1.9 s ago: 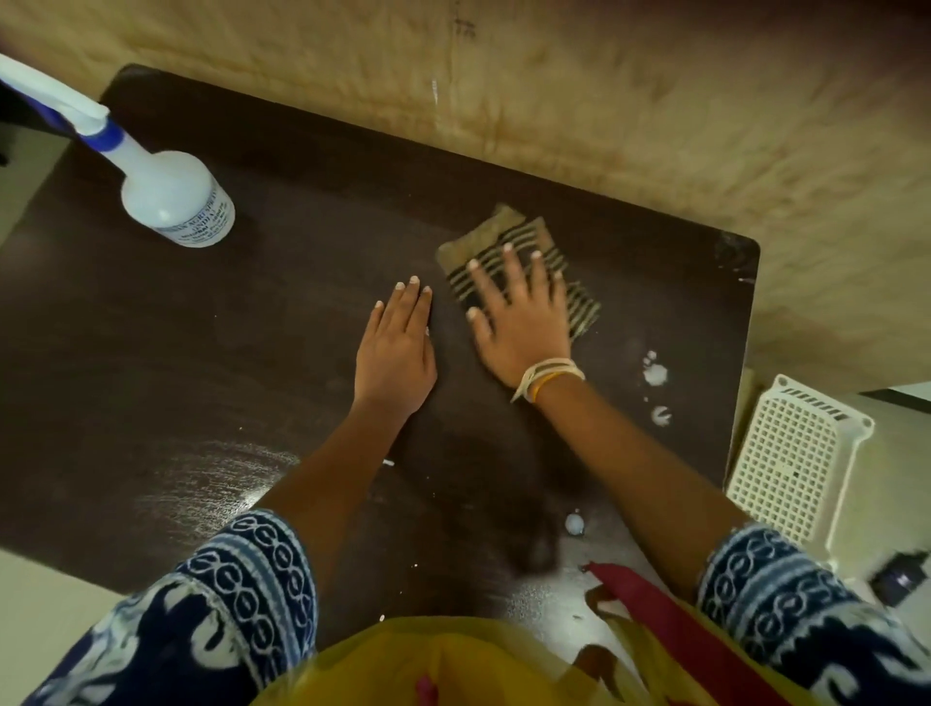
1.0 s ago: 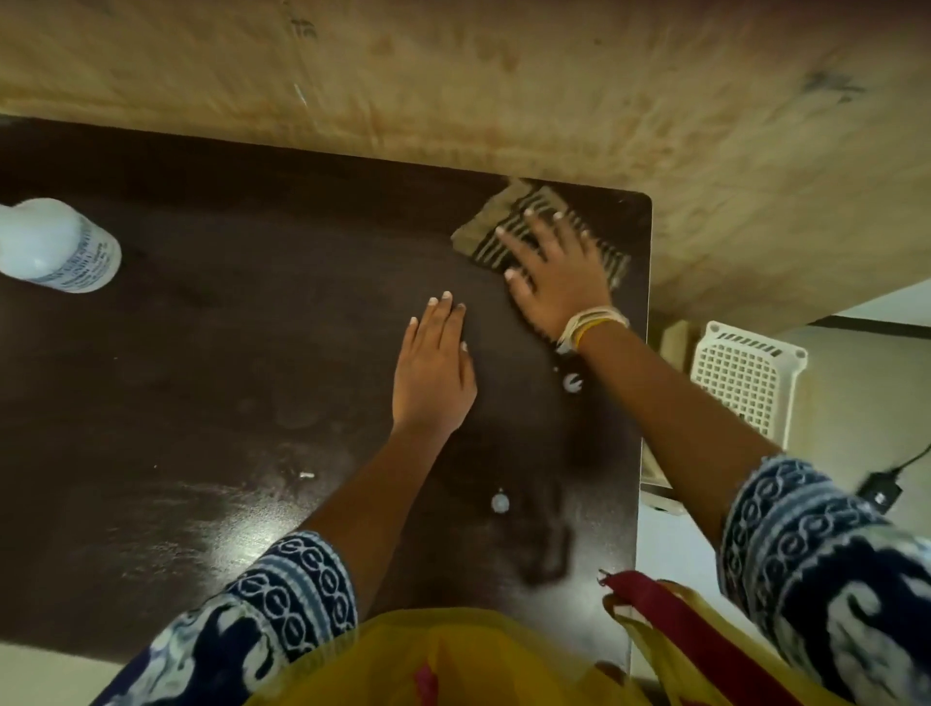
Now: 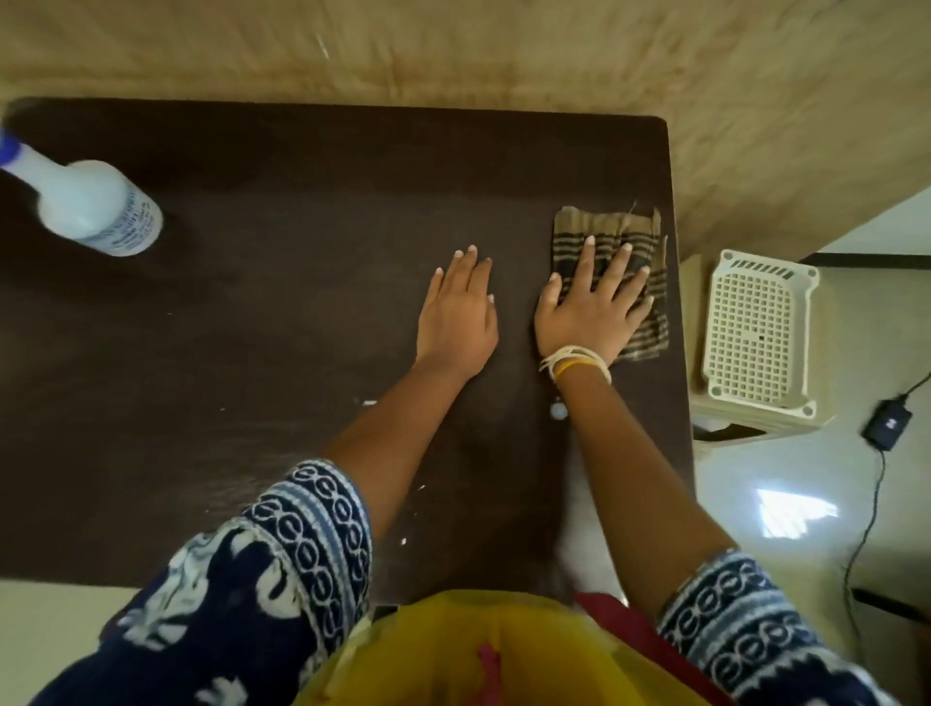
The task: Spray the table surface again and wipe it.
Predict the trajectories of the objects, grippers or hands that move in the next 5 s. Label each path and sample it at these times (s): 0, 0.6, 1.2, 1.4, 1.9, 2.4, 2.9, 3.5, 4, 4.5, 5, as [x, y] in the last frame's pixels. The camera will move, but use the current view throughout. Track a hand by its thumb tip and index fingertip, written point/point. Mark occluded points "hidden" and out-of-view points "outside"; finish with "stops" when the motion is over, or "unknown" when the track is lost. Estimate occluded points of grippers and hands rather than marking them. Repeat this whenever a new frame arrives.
brown and black striped cloth: [611, 282] [306, 344] [234, 301] [258, 297] [421, 301] [462, 374] [572, 404] [628, 419] [416, 499] [648, 511] [539, 550]
left hand: [485, 295]/[479, 257] [230, 427]/[219, 386] [222, 430]/[217, 390] [220, 430]/[213, 390] [219, 432]/[215, 392] [325, 445]/[311, 398] [423, 472]/[406, 426] [397, 502]/[379, 455] [319, 576]/[306, 520] [385, 568]/[364, 511] [371, 593]/[362, 529]
right hand: [555, 282]/[593, 247] [278, 396]/[273, 348] [213, 349]/[203, 308] [246, 330]/[228, 299] [367, 320]/[387, 276] [430, 400]/[435, 350] [514, 439]/[529, 386] [577, 428]/[610, 387] [383, 543]/[387, 484] [604, 523]/[634, 472] [479, 550]/[525, 507]

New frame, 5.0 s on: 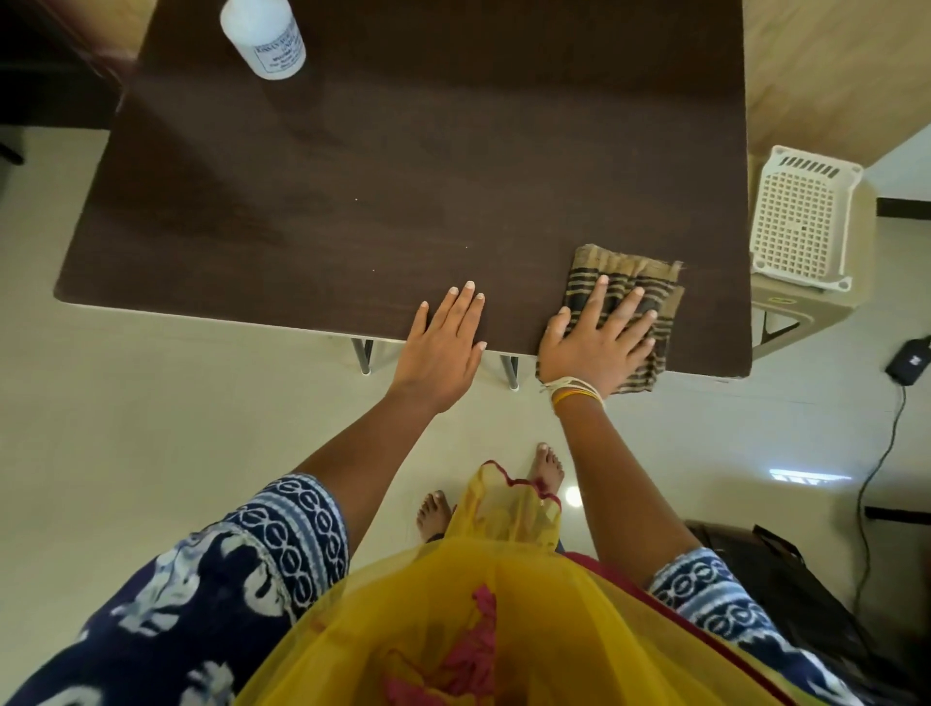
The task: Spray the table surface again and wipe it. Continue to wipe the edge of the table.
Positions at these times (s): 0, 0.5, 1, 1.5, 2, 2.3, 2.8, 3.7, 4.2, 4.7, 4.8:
brown and black striped cloth: [617, 317] [534, 266] [394, 222] [309, 223] [240, 313] [394, 287] [236, 293] [142, 240] [185, 115] [148, 105] [138, 103]
white spray bottle with blue trigger: [259, 26] [259, 26] [259, 26] [259, 26] [259, 26] [259, 26] [259, 26] [259, 26] [256, 7] [247, 76] [251, 122]
left hand: [478, 339]/[471, 294] [380, 342]/[377, 297] [289, 307]/[263, 274] [251, 317]/[229, 280] [215, 354]/[212, 310] [212, 352]/[210, 306] [149, 355]/[146, 312] [123, 198]/[163, 212] [154, 73]/[176, 93] [125, 68]/[145, 82] [110, 72]/[133, 81]
right hand: [566, 316]/[605, 289] [508, 278]/[523, 240] [359, 244]/[370, 204] [283, 256]/[280, 218] [240, 307]/[236, 305] [411, 283]/[397, 274] [212, 296]/[234, 270] [150, 221]/[144, 219] [220, 4]/outside outside [157, 11]/[174, 27]

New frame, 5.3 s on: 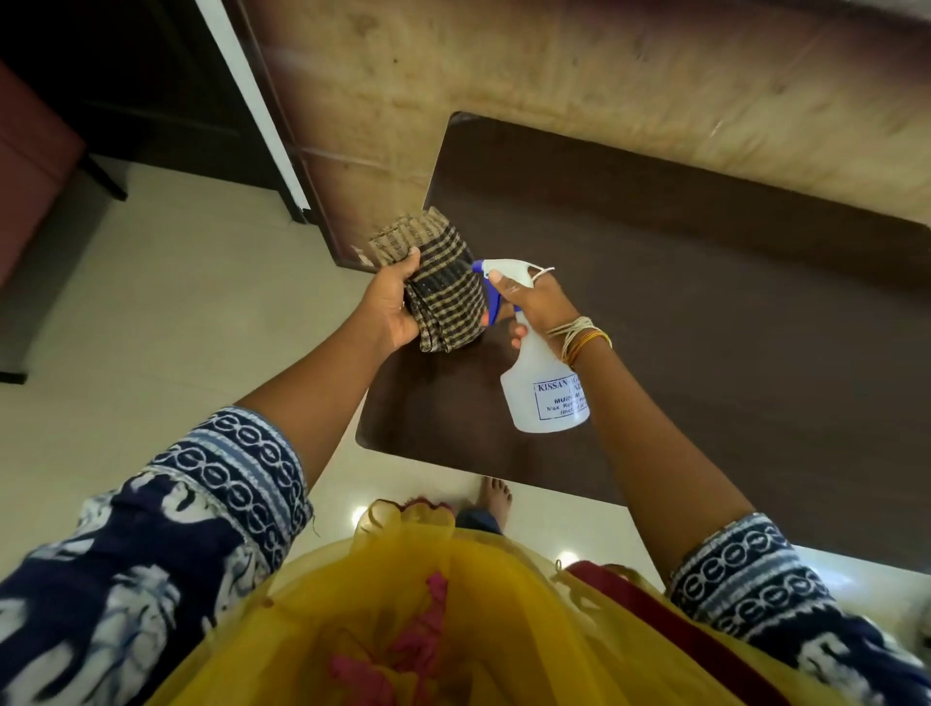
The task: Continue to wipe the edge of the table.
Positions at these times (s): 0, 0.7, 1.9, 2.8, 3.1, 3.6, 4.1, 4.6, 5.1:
brown and black striped cloth: [433, 281] [432, 283] [442, 349] [447, 411] [406, 400] [390, 402] [417, 426] [444, 426] [422, 422]
white spray bottle with blue trigger: [540, 365] [546, 370] [556, 278] stops
left hand: [422, 255]/[441, 261] [419, 255]/[435, 261] [433, 318]/[444, 325] [350, 450]/[346, 429] [340, 462]/[349, 438] [334, 466]/[348, 434] [323, 446]/[342, 423] [360, 405]/[371, 400] [369, 402]/[379, 396]
right hand: [495, 271]/[494, 288] [499, 276]/[501, 282] [480, 317]/[455, 331] [429, 421]/[448, 382] [375, 411]/[384, 375] [359, 425]/[367, 407] [431, 468]/[386, 442] [442, 463]/[432, 426] [384, 450]/[399, 404]

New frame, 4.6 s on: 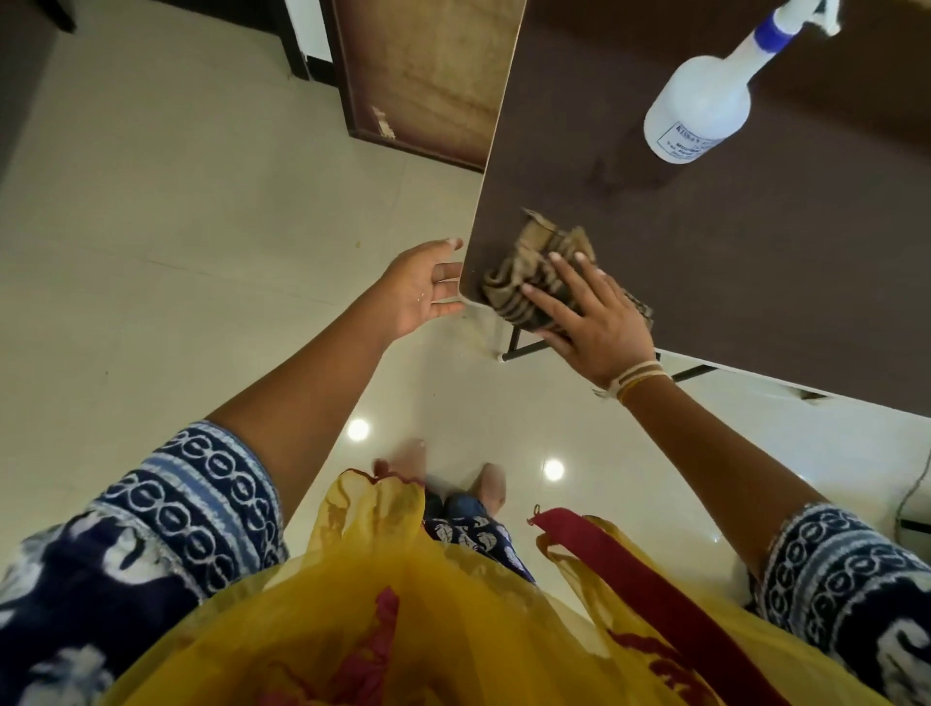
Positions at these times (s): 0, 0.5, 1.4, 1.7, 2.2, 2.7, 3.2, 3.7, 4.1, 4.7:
brown and black striped cloth: [557, 281] [536, 273] [565, 285] [668, 314] [850, 365] [916, 390] outside outside outside outside
left hand: [460, 252]/[468, 250] [468, 250]/[473, 247] [487, 309]/[486, 250] [571, 322]/[582, 262] [766, 376]/[785, 323] [889, 384]/[893, 340] outside outside outside outside
right hand: [551, 326]/[543, 280] [489, 307]/[508, 251] [530, 322]/[534, 270] [632, 351]/[647, 300] [810, 393]/[836, 349] [878, 408]/[898, 369] outside outside outside outside

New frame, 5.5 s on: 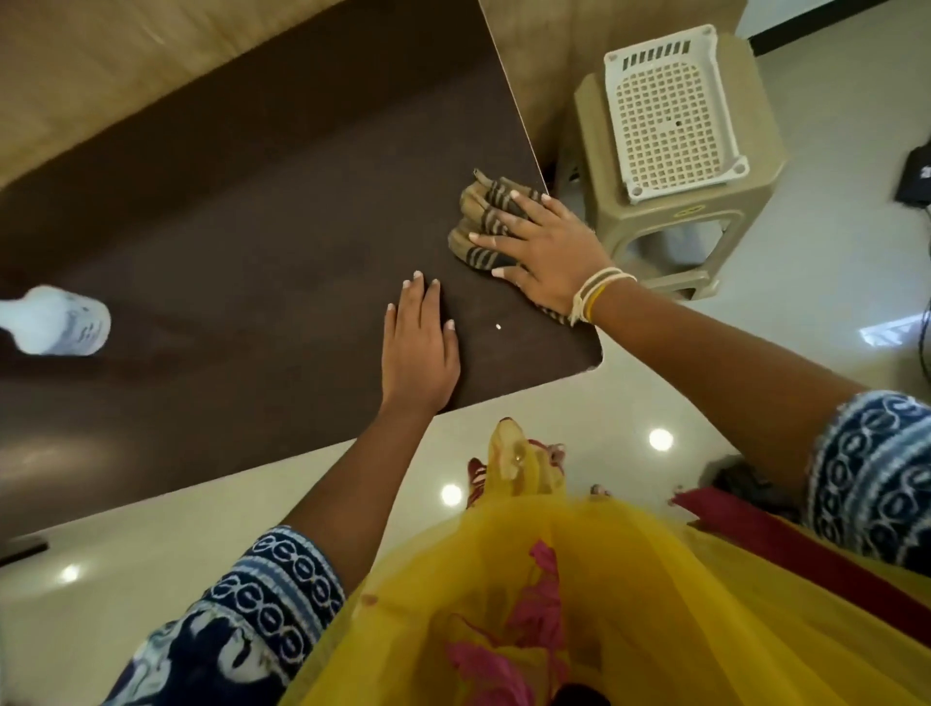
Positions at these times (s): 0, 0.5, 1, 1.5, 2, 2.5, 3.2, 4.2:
brown and black striped cloth: [512, 237] [541, 405] [580, 273] [528, 180] [499, 100] [454, 1] [479, 67] [483, 311]
left hand: [443, 321]/[429, 284] [462, 380]/[463, 348] [492, 292]/[478, 322] [479, 203]/[472, 182] [468, 75]/[452, 72] [450, 53]/[435, 44] [454, 117]/[447, 103] [372, 397]/[369, 370]
right hand: [496, 266]/[479, 232] [531, 428]/[522, 412] [573, 242]/[584, 222] [516, 174]/[539, 139] [466, 71]/[477, 67] outside [475, 91]/[468, 68] [434, 344]/[439, 299]

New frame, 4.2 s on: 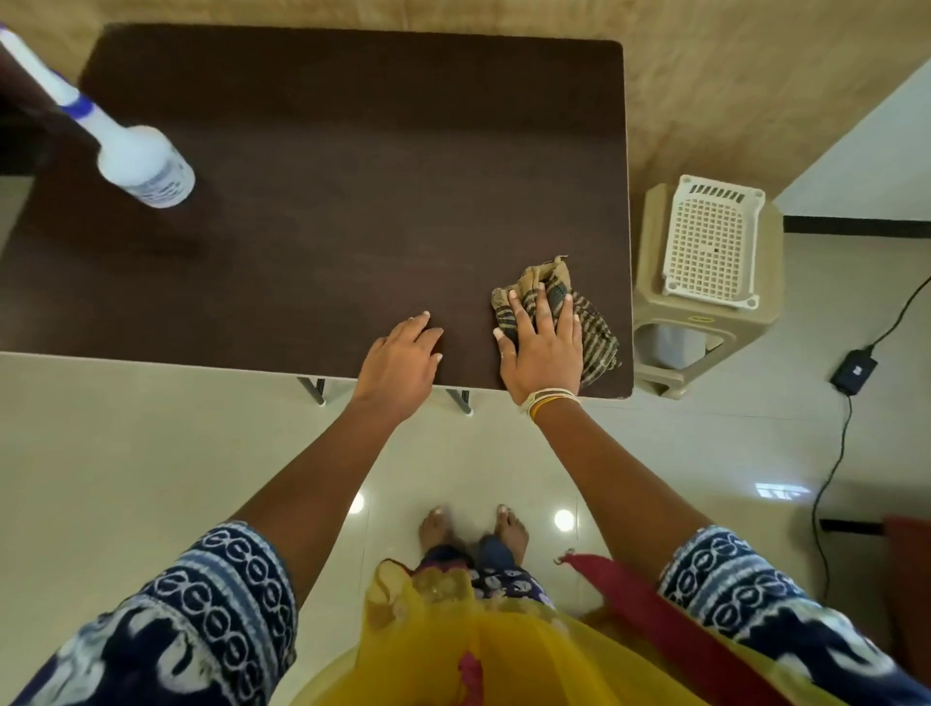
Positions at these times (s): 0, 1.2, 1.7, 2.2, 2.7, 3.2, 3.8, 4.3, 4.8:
brown and black striped cloth: [553, 320] [82, 288] [53, 208] [89, 98] [131, 36] [164, 43] [159, 38] [119, 57] [150, 72]
left hand: [432, 352]/[432, 330] outside [4, 246]/[12, 248] [41, 153]/[57, 155] [88, 93]/[107, 93] [84, 94]/[105, 92] [83, 95]/[107, 93] [85, 95]/[107, 92] [71, 89]/[92, 90]
right hand: [503, 330]/[517, 297] [38, 317]/[52, 282] [6, 235]/[38, 220] [53, 125]/[87, 116] [104, 57]/[125, 42] [120, 23]/[159, 25] [124, 32]/[153, 25] [86, 62]/[108, 49] [113, 69]/[142, 54]

